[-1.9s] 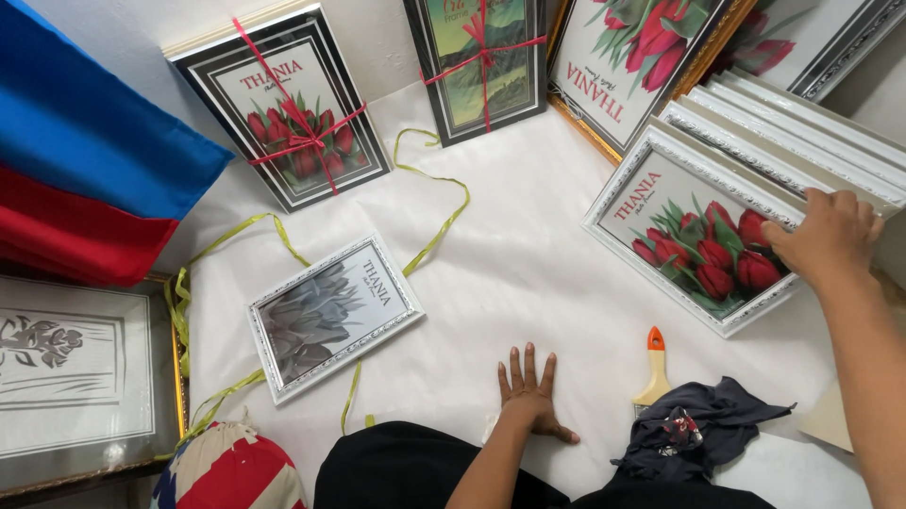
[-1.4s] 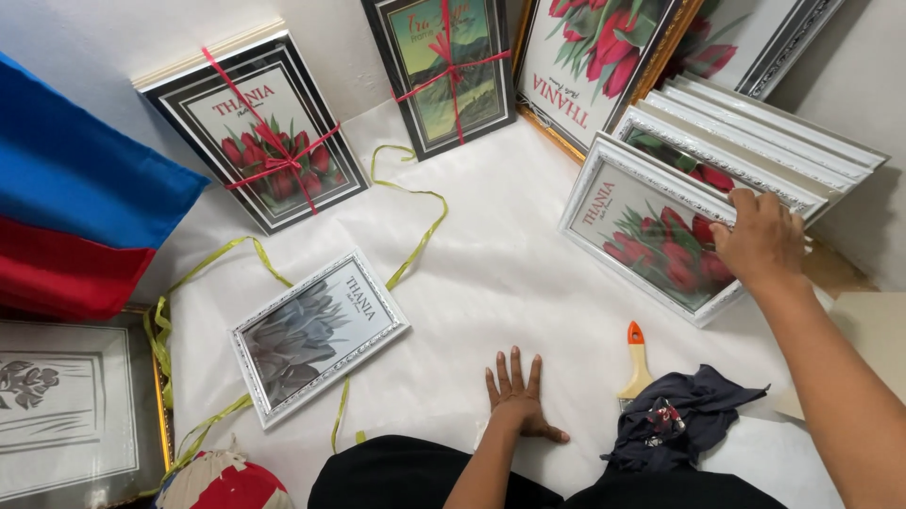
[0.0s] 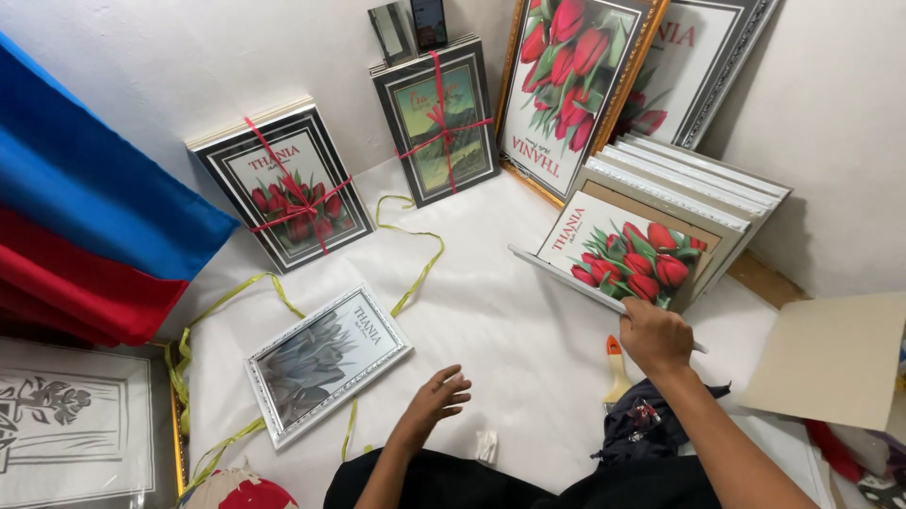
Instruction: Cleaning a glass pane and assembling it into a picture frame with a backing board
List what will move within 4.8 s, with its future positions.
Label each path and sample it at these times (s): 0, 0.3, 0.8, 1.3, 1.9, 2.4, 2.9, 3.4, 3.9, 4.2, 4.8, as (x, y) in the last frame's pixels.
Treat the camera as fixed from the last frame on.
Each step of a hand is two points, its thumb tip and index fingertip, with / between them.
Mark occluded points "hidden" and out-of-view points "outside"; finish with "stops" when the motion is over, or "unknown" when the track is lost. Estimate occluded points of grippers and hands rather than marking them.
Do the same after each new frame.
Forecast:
white picture frame with beige back and glass pane: (602, 294) (549, 314) (523, 366) (520, 371) (518, 363) (514, 367) (515, 367) (512, 370) (508, 368) (509, 372) (516, 371)
red tulip insert card with beige back: (623, 252) (623, 252) (623, 252) (623, 252) (623, 252) (623, 252) (540, 278) (539, 275) (524, 254) (482, 250) (434, 237)
left hand: (460, 374)/(462, 371) (409, 362)/(448, 370) (412, 358)/(446, 367) (438, 390)/(446, 364) (446, 395)/(443, 371) (439, 393)/(430, 379) (439, 379)/(424, 370) (437, 376)/(419, 367) (442, 381)/(429, 385) (445, 381)/(429, 391) (444, 380)/(428, 393)
right hand: (639, 316)/(636, 316) (586, 336)/(577, 328) (546, 383)/(541, 385) (549, 404)/(542, 401) (545, 398)/(537, 392) (538, 425)/(528, 393) (592, 317)/(626, 321) (602, 302)/(610, 301) (603, 287)/(604, 289) (541, 281)/(542, 284) (456, 274)/(454, 273)

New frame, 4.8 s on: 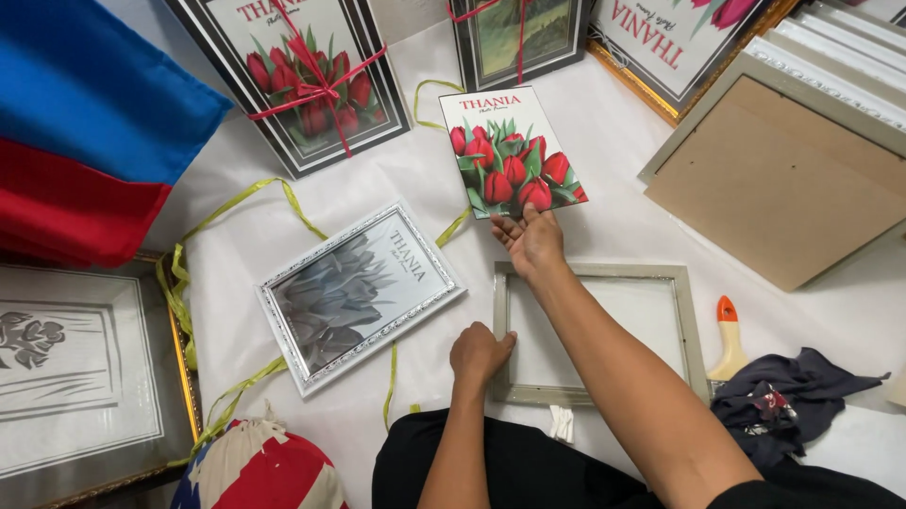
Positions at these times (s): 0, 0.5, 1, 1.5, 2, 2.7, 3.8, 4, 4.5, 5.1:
red tulip insert card with beige back: (511, 151) (506, 163) (506, 163) (505, 167) (469, 68) (474, 182) stops
paintbrush with orange-tipped handle: (732, 353) (732, 353) (732, 353) (732, 353) (732, 353) (732, 353) (729, 343) (746, 331) (745, 328) (817, 295)
left hand: (511, 336)/(487, 346) (511, 336)/(490, 344) (508, 326)/(484, 325) (502, 217)/(484, 217) (526, 198)/(498, 158) (553, 285)/(537, 266) (507, 366)/(487, 362) (507, 372)/(493, 367) (591, 393)/(574, 371) (826, 476)/(797, 460)
right hand: (534, 205)/(530, 201) (653, 319)/(657, 315) (713, 348)/(731, 338) (702, 341)/(710, 328) (703, 338)/(710, 324) (699, 339)/(705, 325) (718, 350)/(745, 341) (733, 332)/(763, 327) (767, 288)/(769, 315) (870, 275)/(834, 290)

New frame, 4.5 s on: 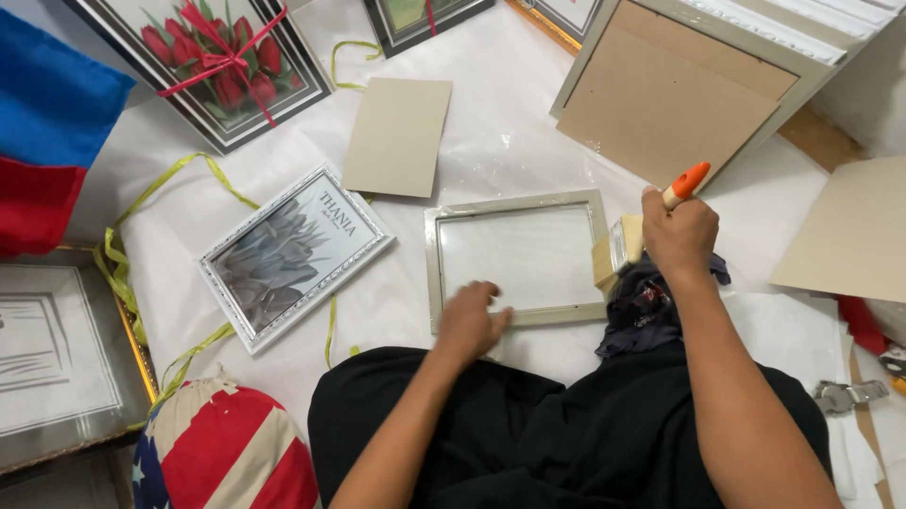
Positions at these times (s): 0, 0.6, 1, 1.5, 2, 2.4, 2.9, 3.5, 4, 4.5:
paintbrush with orange-tipped handle: (637, 233) (675, 187) (653, 192) (545, 240) (543, 244) (484, 281) (575, 270) (496, 278) (582, 230) (611, 213)
dark gray printed cloth: (651, 304) (684, 306) (701, 306) (687, 307) stops
small white rag: (495, 344) (495, 344) (495, 344) (495, 344) (557, 375) stops
left hand: (509, 312)/(497, 295) (714, 354)/(701, 350) (713, 348)/(687, 319) (488, 344)/(480, 332) (505, 329)/(499, 312) (433, 258)/(406, 261) (445, 266)/(404, 261) (447, 266)/(404, 260) stops
right hand: (650, 194)/(657, 219) (714, 161)/(691, 181) (688, 167)/(669, 187) (549, 229)/(548, 232) (553, 234)/(553, 233) (492, 285)/(488, 270) (584, 271)/(581, 260) (503, 282)/(499, 266) (593, 233)/(586, 222) (632, 210)/(629, 210)

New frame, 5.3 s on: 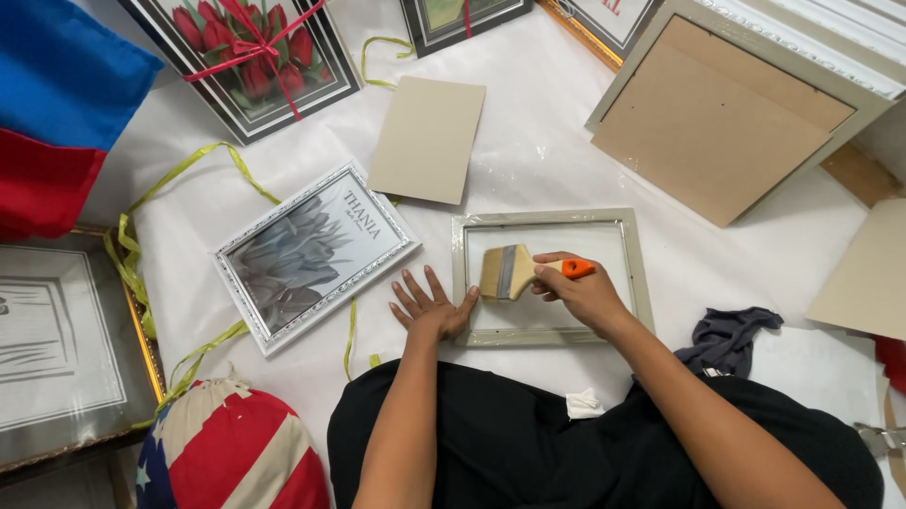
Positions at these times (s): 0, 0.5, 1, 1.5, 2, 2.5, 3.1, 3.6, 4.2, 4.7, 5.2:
paintbrush with orange-tipped handle: (525, 270) (549, 264) (554, 266) (542, 260) (530, 254) (601, 275) (627, 281) (518, 294) (581, 265) (599, 266) (527, 284)
left hand: (475, 282)/(427, 268) (472, 281)/(425, 267) (473, 280)/(425, 266) (473, 280)/(425, 267) (470, 278)/(425, 268) (472, 277)/(425, 267) (469, 277)/(421, 267) (468, 280)/(421, 267) (472, 280)/(423, 267) (457, 268)/(413, 266) (482, 287)/(420, 262)
right hand: (536, 272)/(536, 262) (564, 260)/(564, 253) (573, 261)/(567, 251) (560, 254)/(557, 252) (551, 250)/(550, 245) (617, 272)/(610, 265) (643, 274)/(643, 275) (530, 295)/(528, 283) (602, 257)/(596, 251) (618, 257)/(616, 261) (542, 283)/(537, 274)

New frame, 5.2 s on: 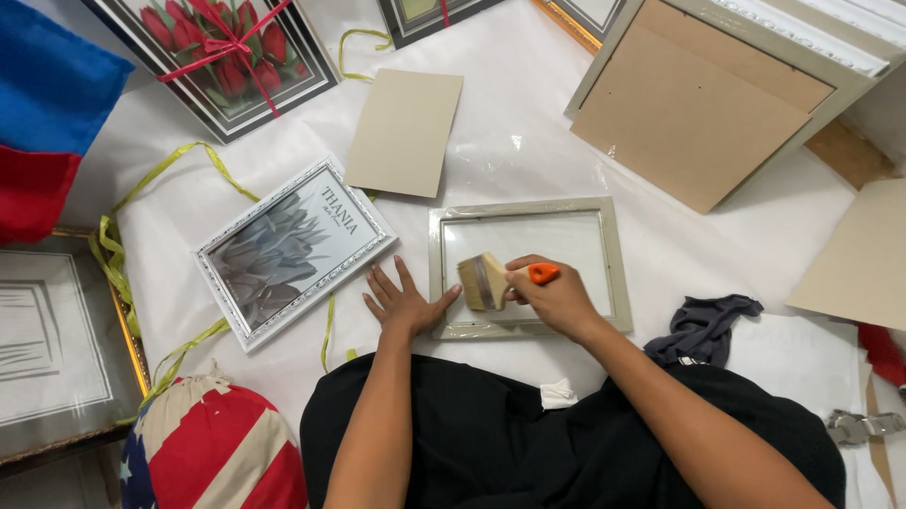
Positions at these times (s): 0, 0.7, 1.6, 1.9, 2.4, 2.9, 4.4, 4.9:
paintbrush with orange-tipped handle: (498, 280) (508, 250) (520, 249) (518, 248) (611, 229) (548, 249) (518, 236) (523, 288)
left hand: (459, 283)/(398, 260) (471, 303)/(401, 261) (356, 246)/(370, 260) (356, 244)/(368, 258) (421, 259)/(375, 260) (467, 304)/(405, 262) stops
right hand: (512, 279)/(509, 270) (525, 247)/(524, 240) (534, 244)/(534, 241) (532, 244)/(531, 240) (629, 218)/(635, 232) (562, 241)/(560, 234) (537, 226)/(536, 219) (535, 288)/(526, 278)

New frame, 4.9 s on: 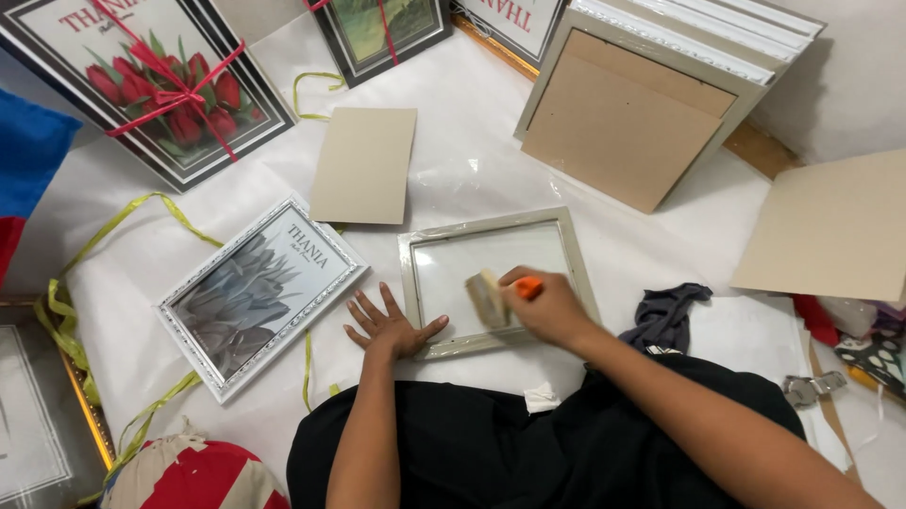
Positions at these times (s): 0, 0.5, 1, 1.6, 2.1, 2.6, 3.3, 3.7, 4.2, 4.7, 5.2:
paintbrush with orange-tipped handle: (500, 297) (596, 268) (653, 259) (669, 271) stops
dark gray printed cloth: (664, 318) (664, 318) (664, 318) (664, 318) (664, 318) (628, 355) (591, 470) (562, 468) (541, 384) (517, 363) (517, 378)
left hand: (447, 317)/(382, 285) (442, 316)/(378, 285) (446, 320)/(381, 288) (445, 320)/(380, 286) (444, 322)/(380, 288) (447, 318)/(382, 286) (519, 369)/(535, 355) (500, 334)/(511, 347) (505, 336)/(512, 330) (481, 308)/(488, 317) (509, 351)/(517, 333)
right hand: (510, 298)/(500, 289) (597, 267)/(591, 268) (593, 271)/(601, 262) (582, 265)/(587, 237) (583, 286)/(584, 281) (633, 335)/(633, 335) (584, 322)/(570, 318) (543, 352)/(530, 283) (547, 298)/(531, 284) (527, 294)/(536, 316) (546, 285)/(547, 285)

